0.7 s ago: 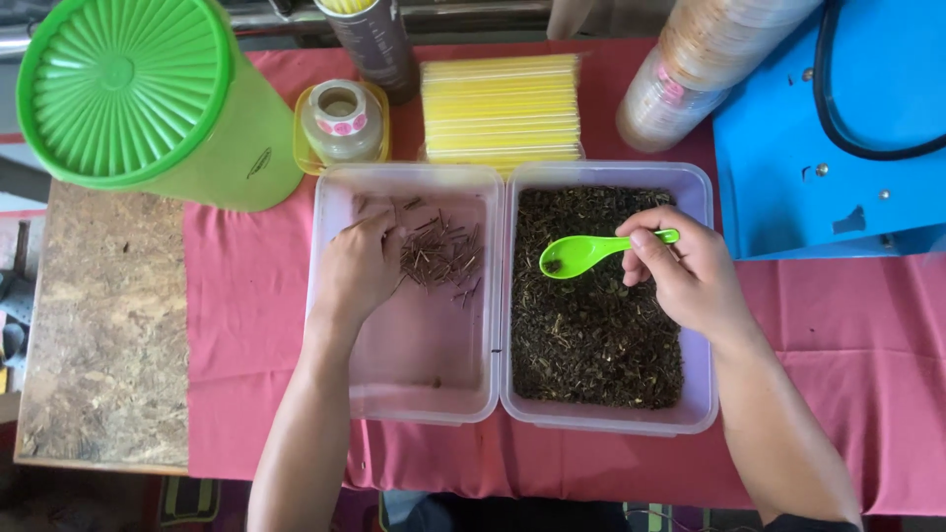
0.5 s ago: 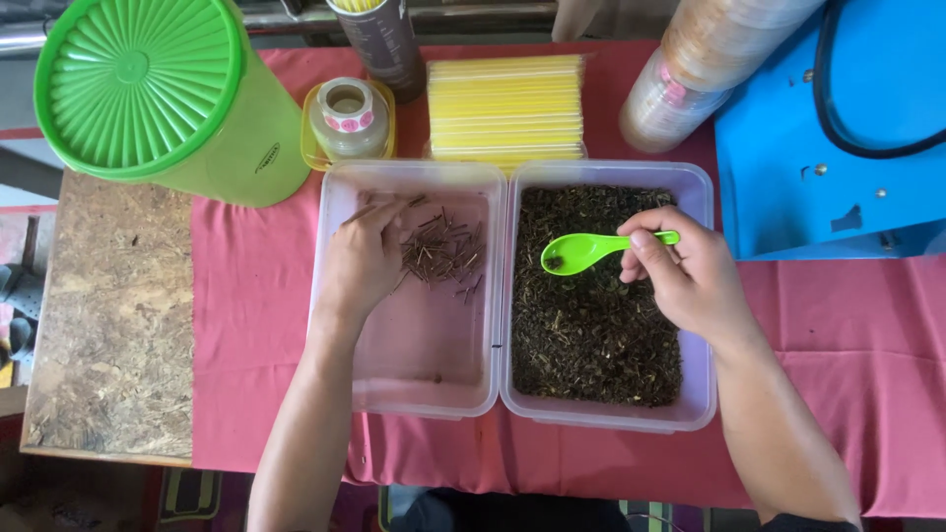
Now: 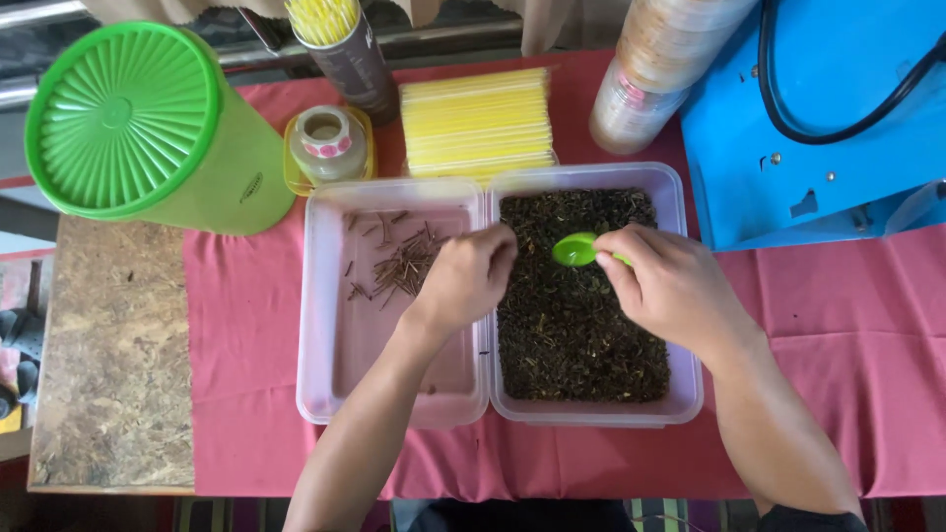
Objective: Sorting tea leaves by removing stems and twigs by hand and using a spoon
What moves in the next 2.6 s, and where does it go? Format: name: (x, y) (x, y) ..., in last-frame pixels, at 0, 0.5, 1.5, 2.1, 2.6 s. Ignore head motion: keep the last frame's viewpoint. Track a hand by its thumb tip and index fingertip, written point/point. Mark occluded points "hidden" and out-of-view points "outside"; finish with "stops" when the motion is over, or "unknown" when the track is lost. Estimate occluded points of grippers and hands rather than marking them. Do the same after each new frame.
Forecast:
green plastic spoon: (590, 250) (555, 279) (565, 335) (587, 248) (596, 223)
left hand: (513, 256)/(519, 253) (497, 239)/(503, 242) (508, 244)/(513, 249) stops
right hand: (603, 250)/(602, 256) (564, 285)/(565, 290) (580, 325)/(561, 325) (599, 250)/(595, 243) (620, 229)/(602, 217)

